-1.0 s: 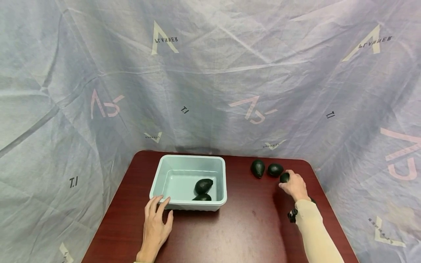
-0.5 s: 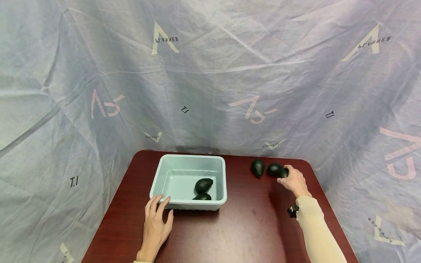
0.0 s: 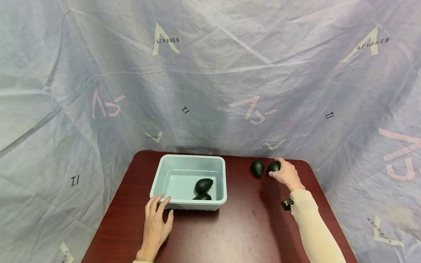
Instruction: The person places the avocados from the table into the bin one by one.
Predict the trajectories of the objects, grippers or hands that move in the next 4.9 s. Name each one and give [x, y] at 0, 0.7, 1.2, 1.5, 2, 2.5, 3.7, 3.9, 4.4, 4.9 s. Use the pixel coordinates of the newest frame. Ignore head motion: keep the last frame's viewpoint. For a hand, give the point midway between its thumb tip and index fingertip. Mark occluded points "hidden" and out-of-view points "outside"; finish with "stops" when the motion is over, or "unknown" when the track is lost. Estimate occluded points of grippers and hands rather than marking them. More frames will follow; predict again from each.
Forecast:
dark green avocado: [275, 167] [254, 160] [238, 157] [227, 157] [210, 162] [196, 170] [178, 197] stops
right hand: [273, 166] [252, 159] [236, 157] [225, 157] [206, 162] [193, 170] [192, 171] [192, 171] [200, 168] [212, 165]

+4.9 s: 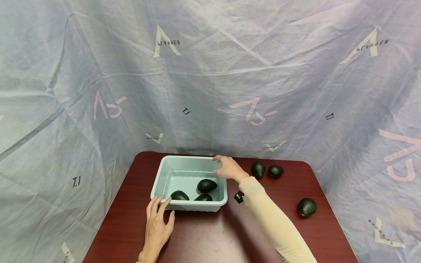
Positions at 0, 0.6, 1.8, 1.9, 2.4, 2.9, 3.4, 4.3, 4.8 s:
right hand: [213, 166] [229, 165] [259, 167] [261, 167] [272, 168] [277, 172] [277, 173] [273, 174] [271, 177]

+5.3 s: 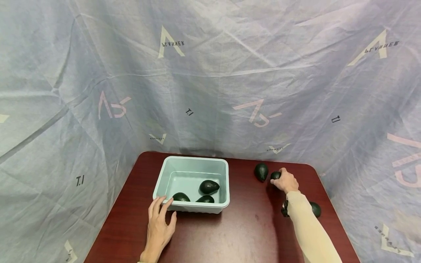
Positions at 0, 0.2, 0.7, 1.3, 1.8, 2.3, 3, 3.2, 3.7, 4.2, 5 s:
dark green avocado: [276, 177] [276, 172] [271, 165] [253, 154] [233, 153] [213, 157] [195, 174] [195, 184] [191, 194] stops
right hand: [277, 176] [277, 172] [270, 164] [252, 153] [232, 152] [212, 158] [194, 175] [192, 177] [196, 177] [204, 171] [225, 162]

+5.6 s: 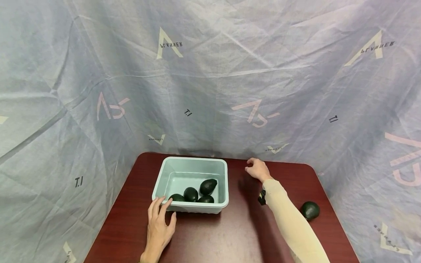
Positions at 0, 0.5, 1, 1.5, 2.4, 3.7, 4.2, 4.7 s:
dark green avocado: [258, 172] [257, 172] [256, 175] [253, 177] [255, 170] [226, 155] [204, 161] [191, 174]
right hand: [247, 166] [255, 170] [259, 173] [257, 177] [257, 171] [227, 155] [205, 161] [192, 175]

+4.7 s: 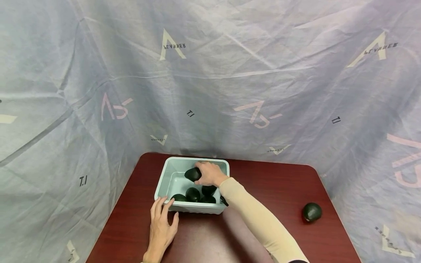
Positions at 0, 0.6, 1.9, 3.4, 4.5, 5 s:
dark green avocado: [193, 174] [193, 181] stops
right hand: [194, 175] [194, 175] [218, 165] [257, 181] [297, 196] [308, 207]

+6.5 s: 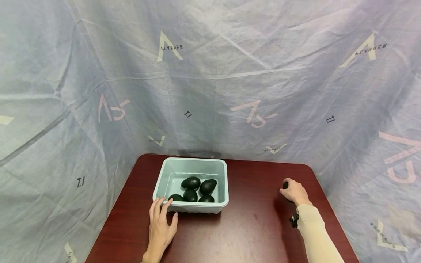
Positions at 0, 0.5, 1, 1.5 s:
dark green avocado: [288, 187] [271, 178] [255, 168] [238, 164]
right hand: [284, 186] [266, 178] [249, 167] [234, 162]

